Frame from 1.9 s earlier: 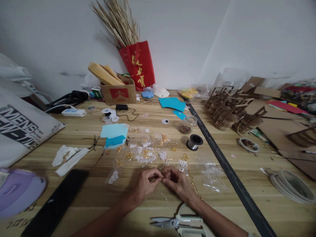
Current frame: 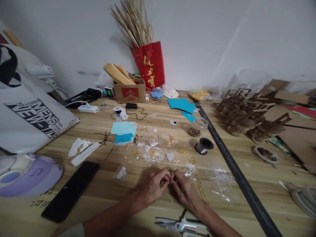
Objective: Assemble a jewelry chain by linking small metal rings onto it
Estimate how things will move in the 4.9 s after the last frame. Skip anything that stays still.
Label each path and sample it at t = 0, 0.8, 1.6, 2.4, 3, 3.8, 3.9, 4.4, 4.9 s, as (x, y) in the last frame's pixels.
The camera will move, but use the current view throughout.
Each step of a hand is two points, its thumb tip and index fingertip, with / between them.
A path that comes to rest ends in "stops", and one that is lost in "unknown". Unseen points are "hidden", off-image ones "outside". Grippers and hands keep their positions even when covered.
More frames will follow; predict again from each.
left hand: (167, 181)/(172, 181) (167, 183)/(171, 183) (169, 184)/(175, 190) (171, 176)/(166, 183) (169, 178)/(166, 186) (170, 177)/(167, 183) (170, 177)/(167, 183) (170, 179)/(168, 183) (170, 180)/(168, 185)

